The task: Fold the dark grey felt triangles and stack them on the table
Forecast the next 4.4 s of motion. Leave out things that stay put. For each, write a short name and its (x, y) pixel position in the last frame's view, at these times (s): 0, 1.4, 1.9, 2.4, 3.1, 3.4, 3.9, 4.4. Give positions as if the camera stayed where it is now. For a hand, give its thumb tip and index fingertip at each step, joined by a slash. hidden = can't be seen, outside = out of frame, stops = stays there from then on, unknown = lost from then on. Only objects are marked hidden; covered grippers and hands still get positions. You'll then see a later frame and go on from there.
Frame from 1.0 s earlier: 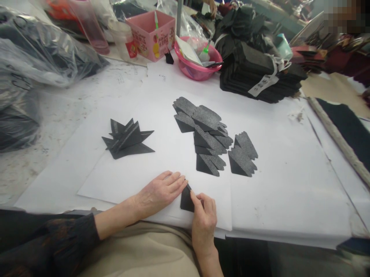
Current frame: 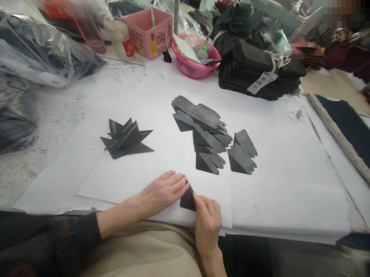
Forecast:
dark grey felt triangle: (187, 199) (188, 193) (191, 194) (187, 184) stops
left hand: (181, 190)/(189, 186) (185, 191)/(193, 188) (187, 195)/(194, 190) (191, 201)/(197, 197) (192, 203)/(200, 199) (191, 204)/(200, 200) stops
right hand: (197, 202)/(193, 194) (199, 203)/(194, 194) (203, 208)/(198, 201) (204, 208)/(199, 201) (205, 211)/(201, 205) (206, 211)/(203, 205) (206, 213)/(202, 206) (210, 216)/(203, 207)

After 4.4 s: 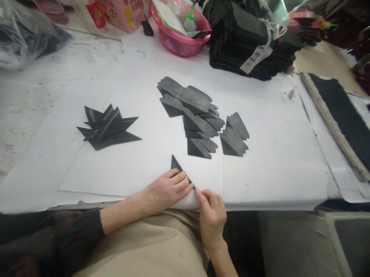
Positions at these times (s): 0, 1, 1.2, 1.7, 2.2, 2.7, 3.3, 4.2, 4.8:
dark grey felt triangle: (178, 169) (181, 176) (178, 175) (180, 176) (178, 173) (170, 167) (108, 105) stops
dark grey felt triangle: (197, 148) (197, 148) (197, 148) (197, 148) hidden hidden (196, 148) (193, 180) (188, 182)
left hand: (184, 190)/(193, 185) (178, 178)/(185, 173) (169, 165)/(179, 161) (165, 162)/(176, 158) (162, 159)/(172, 148) (164, 155)/(164, 158) (172, 154)/(180, 149) (182, 171)/(184, 171) (180, 172)/(186, 167)
right hand: (203, 198)/(196, 190) (190, 190)/(189, 179) (194, 192)/(192, 182) (196, 189)/(200, 183) (192, 185)/(191, 182) (199, 175)/(199, 182) (199, 153)/(202, 152) (201, 187)/(197, 175) (192, 177)/(190, 172)

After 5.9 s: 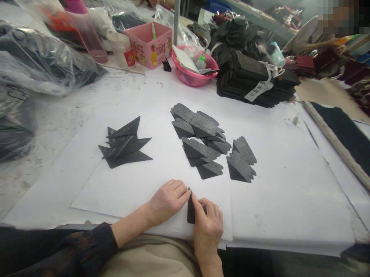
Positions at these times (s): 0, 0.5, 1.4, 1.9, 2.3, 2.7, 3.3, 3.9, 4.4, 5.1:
dark grey felt triangle: (192, 209) (192, 209) (188, 203) (189, 205) (189, 205) (190, 205) (192, 206) (195, 206) (196, 205) (194, 199)
left hand: (188, 194)/(189, 194) (188, 195)/(189, 193) (183, 191)/(188, 188) (182, 192)/(190, 188) (183, 193)/(191, 189) (183, 196)/(193, 192) (187, 202)/(197, 198) (192, 206)/(198, 202) (195, 210)/(202, 206) (198, 216)/(205, 211)
right hand: (199, 206)/(193, 195) (198, 205)/(193, 194) (193, 198)/(190, 188) (197, 204)/(193, 194) (197, 203)/(193, 194) (201, 209)/(197, 203) (201, 212)/(197, 204) (207, 219)/(201, 211) (210, 223)/(206, 219) (212, 227)/(208, 221)

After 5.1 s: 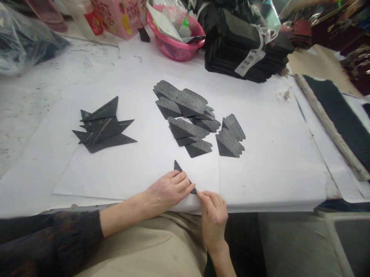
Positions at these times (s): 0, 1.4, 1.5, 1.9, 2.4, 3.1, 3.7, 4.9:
dark grey felt triangle: (183, 175) (180, 173) (180, 173) (180, 173) (180, 173) (182, 182) (182, 182) (171, 179)
left hand: (187, 190)/(194, 185) (190, 194)/(197, 191) (190, 194)/(196, 192) (190, 195)/(198, 191) (190, 197)/(198, 192) (172, 172)/(180, 167) (169, 169)/(178, 164) (165, 171)/(162, 175)
right hand: (201, 198)/(197, 194) (204, 201)/(199, 195) (204, 200)/(200, 195) (204, 202)/(200, 195) (204, 202)/(199, 194) (200, 203)/(198, 192) (197, 201)/(194, 189) (196, 177)/(195, 181)

